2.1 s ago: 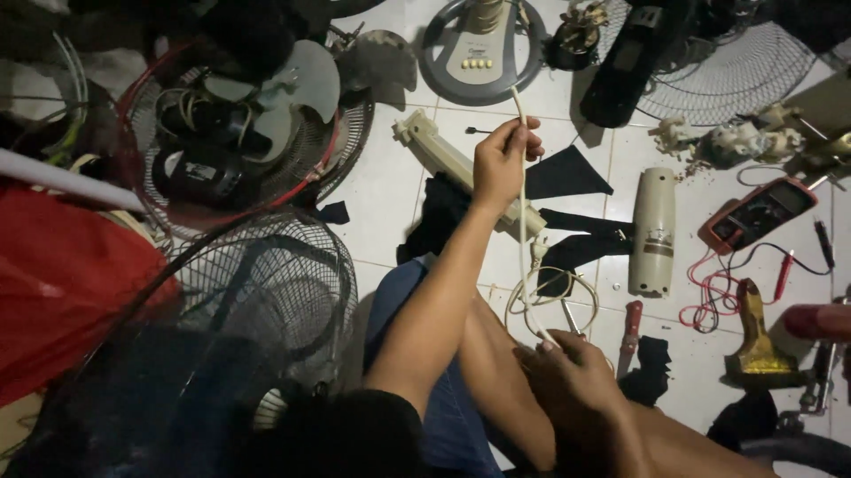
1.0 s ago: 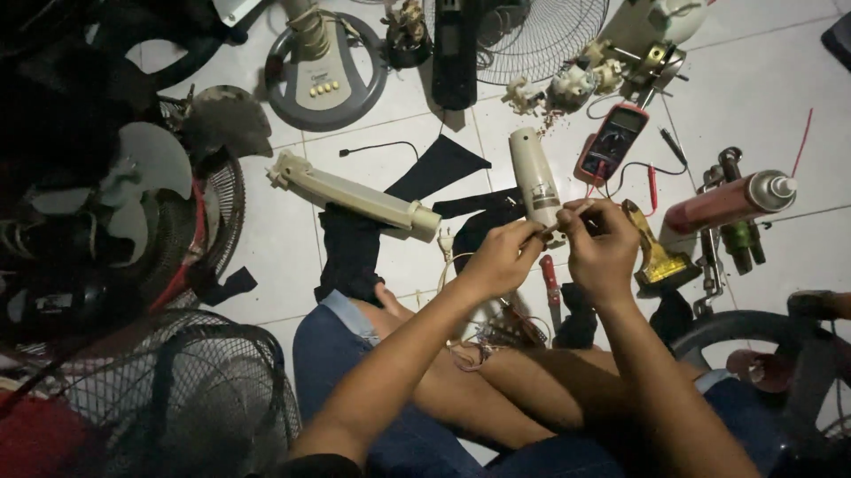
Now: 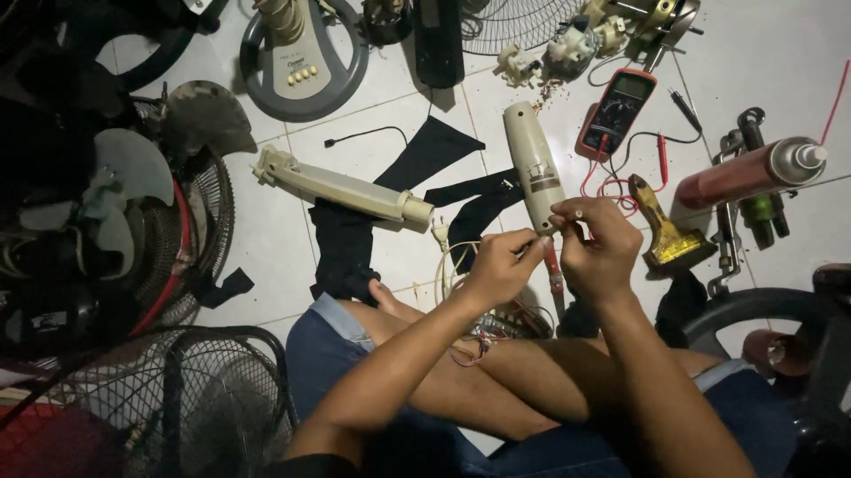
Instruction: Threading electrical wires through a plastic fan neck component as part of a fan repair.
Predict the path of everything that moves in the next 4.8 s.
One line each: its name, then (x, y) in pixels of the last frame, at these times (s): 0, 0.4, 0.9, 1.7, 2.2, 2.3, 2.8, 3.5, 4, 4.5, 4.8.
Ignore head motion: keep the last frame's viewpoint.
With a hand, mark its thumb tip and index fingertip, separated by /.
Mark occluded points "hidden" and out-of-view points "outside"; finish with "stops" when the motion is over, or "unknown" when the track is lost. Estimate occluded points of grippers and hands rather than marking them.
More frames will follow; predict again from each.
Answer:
left hand: (546, 242)/(539, 263) (551, 242)/(546, 262) (549, 243)/(548, 261) (545, 245)/(546, 264) (547, 244)/(555, 243) (548, 247)/(556, 245) (552, 255)/(568, 247) (549, 249)/(560, 245) (536, 242)/(554, 244) (536, 247)/(550, 254) (535, 237)/(542, 246)
right hand: (554, 207)/(558, 217) (558, 208)/(559, 217) (557, 207)/(560, 217) (561, 211)/(558, 218) (572, 195)/(563, 189) (576, 196)/(569, 193) (577, 194)/(572, 199) (581, 193)/(570, 201) (571, 209)/(566, 209) (558, 220)/(562, 225) (551, 211)/(546, 196)

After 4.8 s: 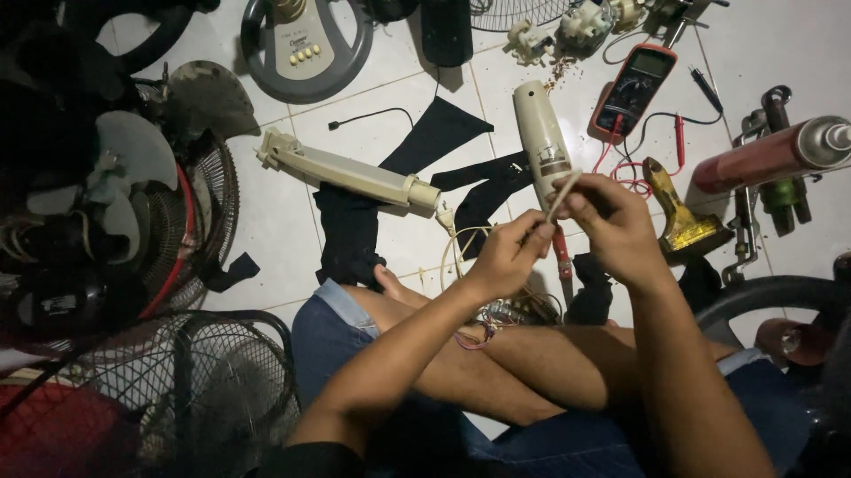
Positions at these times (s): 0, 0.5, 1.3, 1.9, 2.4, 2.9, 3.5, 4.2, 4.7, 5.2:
cream sleeved electrical cable: (552, 212) (489, 209) (488, 199) (485, 204) (494, 201) (498, 196) (512, 197) (513, 226) (470, 217) (470, 234)
left hand: (547, 225)/(554, 235) (482, 171)/(502, 181) (468, 151)/(487, 147) (471, 161)/(491, 176) (482, 163)/(498, 170) (491, 173)/(506, 164) (513, 193)/(520, 182) (519, 209)/(523, 223) (437, 162)/(457, 163) (409, 171)/(433, 186)
right hand: (564, 199)/(559, 183) (505, 241)/(498, 225) (497, 235)/(491, 230) (496, 234)/(488, 231) (497, 231)/(488, 225) (506, 223)/(494, 223) (519, 223)/(507, 232) (520, 228)/(508, 238) (505, 256)/(500, 252) (487, 260)/(484, 256)

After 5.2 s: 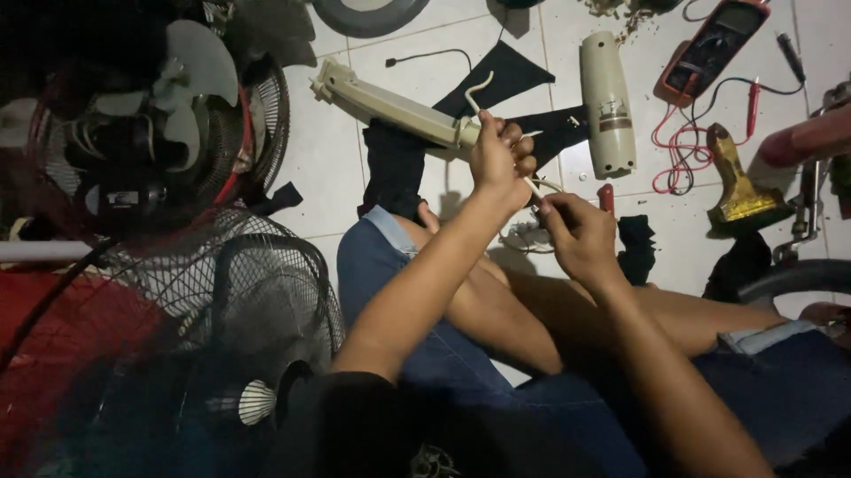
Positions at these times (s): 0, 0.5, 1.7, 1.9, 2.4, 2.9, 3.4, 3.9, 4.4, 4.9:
cream sleeved electrical cable: (528, 182) (534, 187) (539, 190) (538, 181) (536, 172) (549, 178) (549, 170) (533, 180) (534, 190) (549, 202)
left hand: (475, 112)/(498, 129) (481, 112)/(503, 136) (510, 111)/(528, 129) (502, 105)/(518, 123) (495, 98)/(512, 114) (518, 109)/(534, 131) (518, 109)/(535, 133) (489, 115)/(507, 128) (488, 119)/(503, 142) (504, 118)/(518, 148)
right hand: (543, 209)/(539, 206) (548, 206)/(537, 213) (545, 210)/(533, 214) (545, 211)/(532, 211) (559, 213)/(542, 214) (566, 209)/(548, 207) (570, 199)/(553, 196) (558, 203)/(542, 213) (553, 209)/(542, 217) (562, 213)/(554, 242)

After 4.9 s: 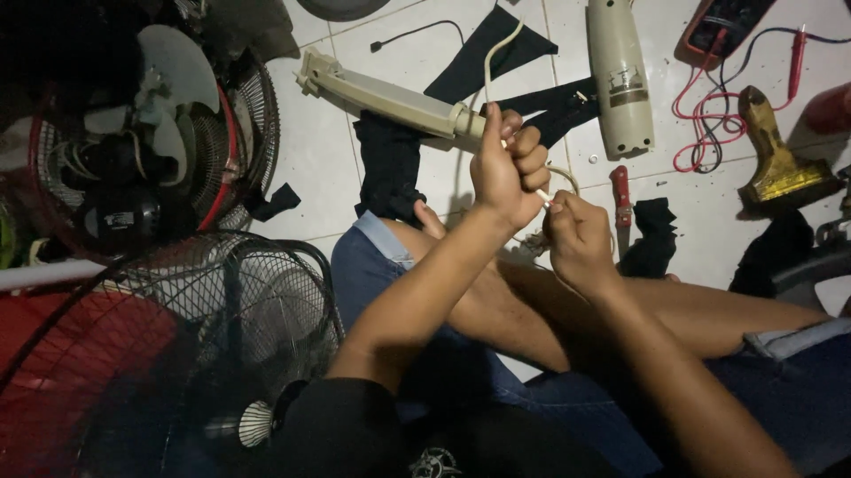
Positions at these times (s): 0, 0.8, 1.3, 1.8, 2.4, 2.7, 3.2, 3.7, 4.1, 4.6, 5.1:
cream sleeved electrical cable: (540, 193) (545, 198) (536, 195) (523, 179) (533, 191) (534, 192) (537, 189) (542, 185) (546, 186) stops
left hand: (485, 104)/(502, 136) (498, 111)/(516, 140) (486, 97)/(504, 134) (484, 120)/(504, 132) (477, 112)/(498, 147) (467, 113)/(499, 132) (479, 103)/(510, 92) (495, 137)/(521, 137) (512, 139)/(529, 151) (517, 132)/(532, 149) (508, 132)/(525, 145)
right hand: (555, 203)/(548, 234) (557, 208)/(548, 241) (549, 197)/(537, 214) (543, 200)/(540, 203) (545, 203)/(537, 213) (544, 200)/(533, 211) (546, 197)/(540, 210) (551, 197)/(550, 214) stops

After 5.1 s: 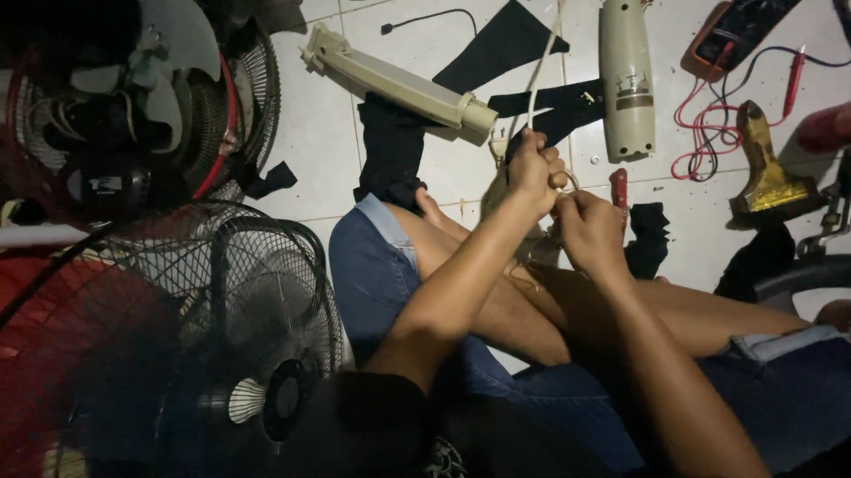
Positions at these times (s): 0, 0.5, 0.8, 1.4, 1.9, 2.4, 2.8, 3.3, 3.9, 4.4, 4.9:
right hand: (563, 201)/(557, 217) (565, 204)/(557, 219) (560, 202)/(553, 216) (564, 199)/(558, 203) (563, 198)/(559, 202) (560, 199)/(558, 205) (561, 198)/(556, 207) (561, 196)/(558, 206) (560, 197)/(555, 203) (558, 199)/(553, 201) (554, 197)/(557, 190)

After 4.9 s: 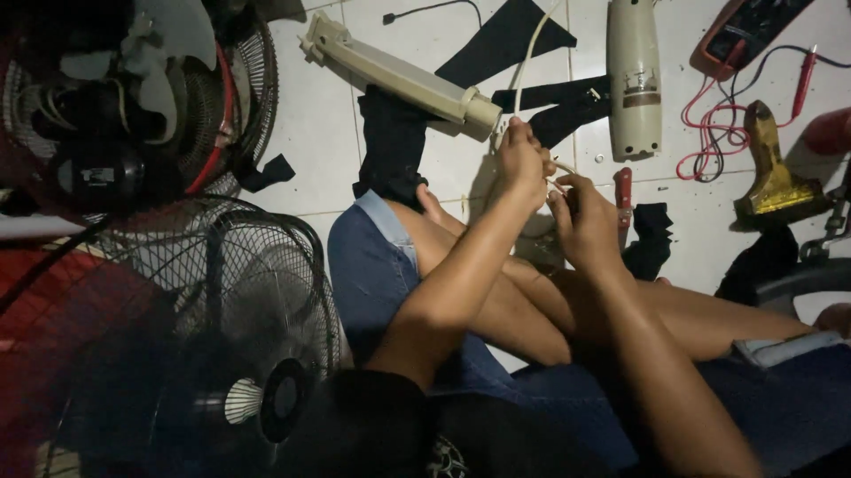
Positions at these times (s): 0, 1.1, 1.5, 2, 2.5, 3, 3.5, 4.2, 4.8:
cream sleeved electrical cable: (552, 183) (553, 184) (554, 187) (563, 193) (563, 191) (558, 183) (549, 168) (532, 160) (560, 129)
left hand: (511, 120)/(527, 134) (519, 123)/(532, 141) (516, 123)/(532, 139) (522, 127)/(537, 146) (518, 124)/(534, 145) (515, 125)/(536, 135) (516, 99)/(543, 103) (509, 110)/(532, 113) (569, 118)/(588, 80)
right hand: (556, 194)/(559, 187) (559, 193)/(556, 201) (564, 199)/(559, 203) (568, 202)/(560, 200) (569, 197)/(561, 197) (566, 191)/(562, 195) (556, 193)/(545, 197) (543, 210)/(544, 180) (820, 273)/(823, 235)

